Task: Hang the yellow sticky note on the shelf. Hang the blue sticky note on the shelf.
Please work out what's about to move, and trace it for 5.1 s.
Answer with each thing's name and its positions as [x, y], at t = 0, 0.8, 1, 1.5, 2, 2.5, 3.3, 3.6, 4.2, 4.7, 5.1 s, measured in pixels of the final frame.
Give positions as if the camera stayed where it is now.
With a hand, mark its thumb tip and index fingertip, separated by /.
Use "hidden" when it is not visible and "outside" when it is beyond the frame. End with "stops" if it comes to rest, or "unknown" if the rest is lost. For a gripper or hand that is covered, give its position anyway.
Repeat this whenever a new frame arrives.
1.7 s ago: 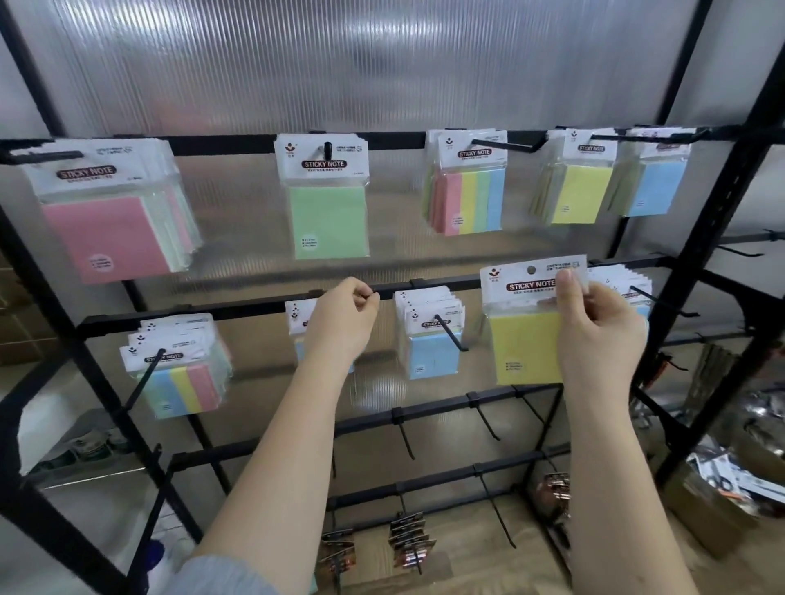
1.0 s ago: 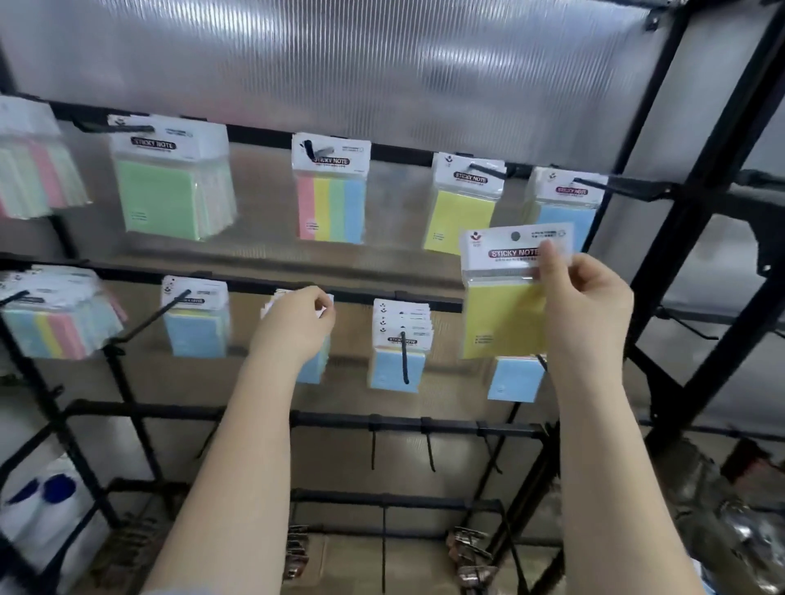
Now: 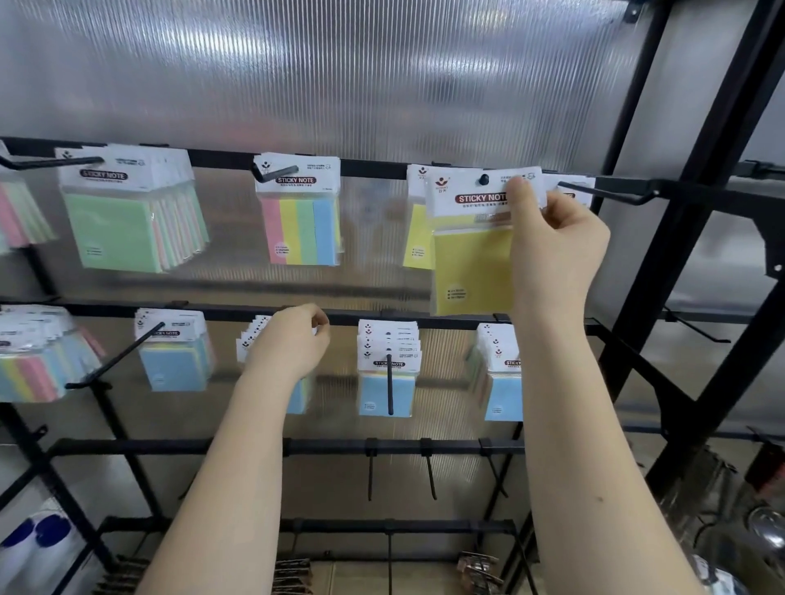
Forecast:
yellow sticky note pack: [482, 242] [444, 222] stops
blue sticky note pack: [388, 383] [388, 383] [388, 383] [388, 383] [388, 383] [381, 390] [398, 444] [409, 453] [406, 432] [377, 421] [376, 456]
blue sticky note pack: [298, 388] [298, 388] [298, 388] [298, 388] [298, 388] [298, 388] [298, 388] [298, 388] [291, 380] [250, 420] [236, 412]
left hand: [322, 320]/[324, 317] [309, 310]/[314, 312] [309, 310]/[315, 310] [290, 324]/[297, 327] [266, 354]/[273, 360] [241, 346]/[247, 348] [244, 344]/[258, 351] [238, 359]/[249, 370] [261, 371]/[271, 373] [220, 362]/[204, 395] [207, 343]/[200, 382]
right hand: [514, 180]/[523, 234] [470, 184]/[468, 198] [468, 181]/[473, 188] [485, 248]/[480, 245] [431, 364]/[428, 357] [412, 375]/[413, 371] [423, 391]/[422, 421] [428, 390]/[426, 421] [430, 367]/[413, 394] [423, 358]/[414, 400] [435, 392]/[419, 443]

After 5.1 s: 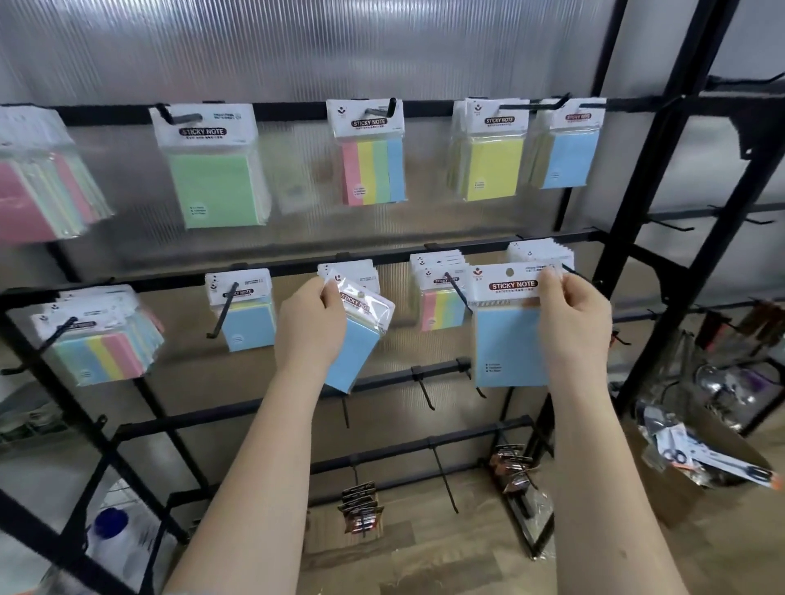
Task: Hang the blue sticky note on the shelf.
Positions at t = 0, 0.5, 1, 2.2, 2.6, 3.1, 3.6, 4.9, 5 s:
blue sticky note pack: [513, 325] [579, 308] [705, 219] [668, 146] [608, 144] [577, 145] [579, 144] hidden hidden
blue sticky note pack: [353, 336] [384, 311] [479, 273] [486, 258] [492, 250] [493, 240] [505, 243] [635, 148] [628, 150]
left hand: [327, 278]/[329, 311] [365, 255]/[368, 285] [456, 222]/[462, 250] [471, 209]/[473, 234] [477, 200]/[481, 227] [480, 189]/[488, 216] [503, 199]/[506, 221] [651, 94]/[625, 130] [645, 96]/[613, 131]
right hand: [550, 269]/[544, 309] [623, 253]/[596, 287] [722, 165]/[710, 195] [681, 94]/[680, 123] [616, 101]/[630, 124] [593, 101]/[599, 113] [618, 168]/[614, 165] [597, 286]/[584, 269] [596, 288]/[583, 270]

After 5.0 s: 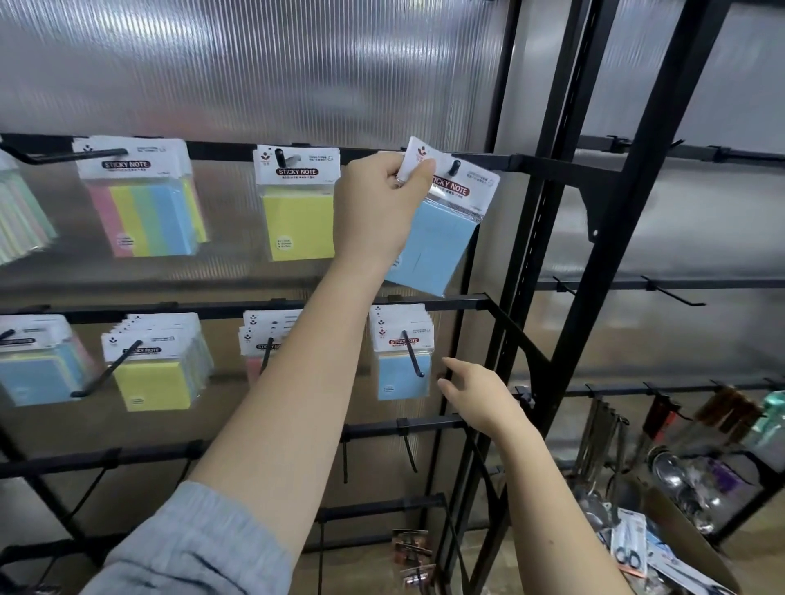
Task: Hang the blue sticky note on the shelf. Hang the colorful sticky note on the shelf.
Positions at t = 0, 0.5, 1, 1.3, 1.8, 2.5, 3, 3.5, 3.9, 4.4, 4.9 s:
blue sticky note pack: [439, 220] [420, 207] stops
blue sticky note pack: [404, 364] [404, 364] [404, 364] [404, 364] [402, 367] [426, 398] [451, 394] [445, 361] [452, 346] [469, 354] [469, 270]
multicolor striped sticky note pack: [261, 355] [261, 355] [261, 355] [261, 355] [261, 355] [261, 355] [261, 355] [270, 375] [257, 413] [250, 468] [262, 397]
left hand: [426, 158]/[409, 196] [407, 162]/[388, 192] [396, 159]/[381, 163] [392, 183]/[389, 191] [311, 249]/[313, 260] [240, 315]/[250, 333] [244, 350]/[251, 358] [262, 348]/[273, 361] [236, 361]/[249, 382] [204, 379]/[201, 379] [202, 313]/[206, 346]
right hand: [441, 376]/[441, 348] [434, 367]/[429, 338] [430, 353]/[424, 331] [429, 348]/[420, 330] [425, 349]/[429, 333] [438, 344]/[436, 370] [454, 323]/[455, 349] [465, 293]/[455, 320] [475, 283]/[463, 308] [479, 282]/[471, 306] [475, 207]/[475, 216]

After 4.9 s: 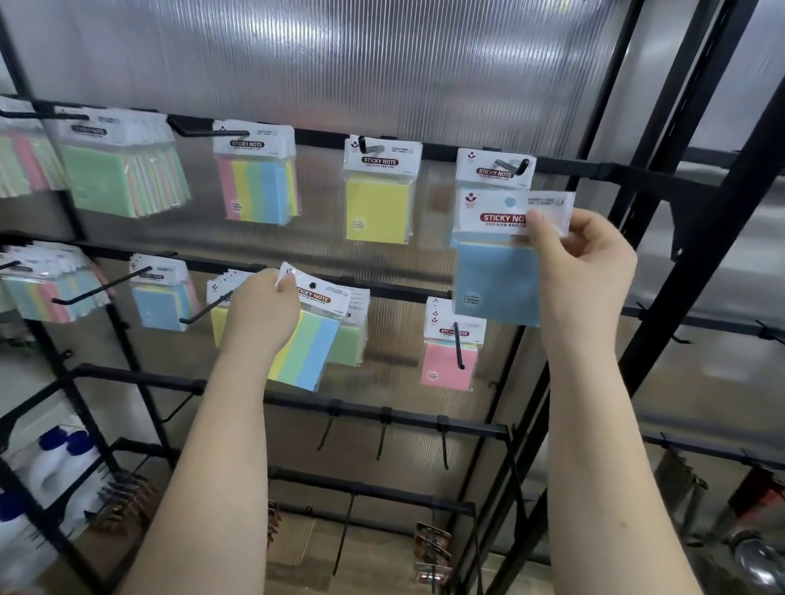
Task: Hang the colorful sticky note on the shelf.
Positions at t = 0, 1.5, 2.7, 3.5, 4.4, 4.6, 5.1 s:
blue sticky note pack: [507, 258] [489, 207] [479, 205] stops
multicolor striped sticky note pack: [305, 329] [332, 294] [128, 234] [165, 172] [241, 174] [246, 174] [240, 174]
left hand: [281, 273]/[280, 301] [308, 239]/[304, 268] [135, 177]/[124, 203] [164, 116]/[124, 147] [236, 125]/[216, 149] [236, 130]/[218, 141] [201, 193]/[198, 204]
right hand: [537, 207]/[535, 215] [512, 166]/[524, 171] [300, 304]/[298, 307] [308, 328]/[314, 327] [335, 310]/[345, 308] [343, 309]/[363, 300] [351, 325]/[355, 330]

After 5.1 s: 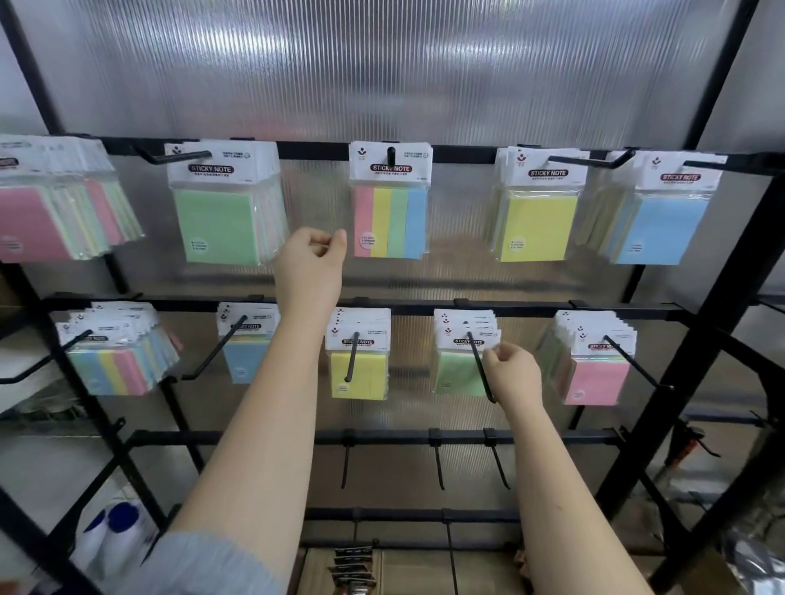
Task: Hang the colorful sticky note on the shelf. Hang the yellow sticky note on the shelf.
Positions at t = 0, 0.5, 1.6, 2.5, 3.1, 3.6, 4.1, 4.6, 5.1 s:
green sticky note pack: [465, 362] [472, 374] [520, 452] [531, 468] [581, 411] [531, 372] [330, 332] [182, 252] [200, 215]
yellow sticky note pack: [358, 363] [358, 363] [363, 379] [326, 430] [324, 402] [288, 411] [83, 376] [15, 343] [25, 322]
left hand: [339, 227]/[333, 240] [319, 299]/[321, 312] [338, 349]/[351, 366] [308, 362]/[299, 404] [295, 336]/[291, 382] [248, 340]/[238, 385] [69, 307]/[22, 339] [5, 273]/outside [13, 252]/outside
right hand: [493, 353]/[488, 356] [493, 358]/[491, 375] [536, 401]/[536, 427] [562, 404]/[537, 433] [626, 341]/[600, 378] [564, 298]/[545, 336] [315, 269]/[327, 308] [169, 182]/[143, 231] [176, 139]/[192, 198]

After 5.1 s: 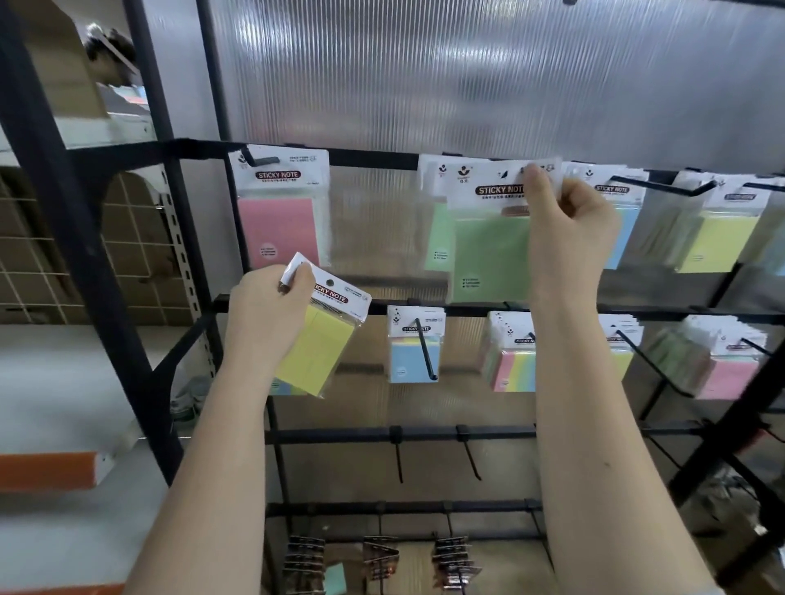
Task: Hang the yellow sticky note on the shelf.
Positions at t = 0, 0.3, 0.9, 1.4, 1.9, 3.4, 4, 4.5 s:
green sticky note pack: [498, 232] [494, 238] [466, 220] stops
yellow sticky note pack: [320, 328] [330, 322] [334, 316] [374, 336] [535, 355] outside outside [741, 226]
left hand: [300, 261]/[282, 300] [310, 260]/[296, 300] [315, 253]/[297, 293] [359, 268]/[346, 310] [529, 281]/[502, 318] outside outside [732, 181]/[741, 198]
right hand: [533, 167]/[529, 219] [522, 177]/[529, 223] [505, 172]/[501, 186] [567, 294]/[559, 306] [732, 396]/[710, 376] outside/[782, 325] [767, 339]/[751, 323] [762, 334]/[744, 317]

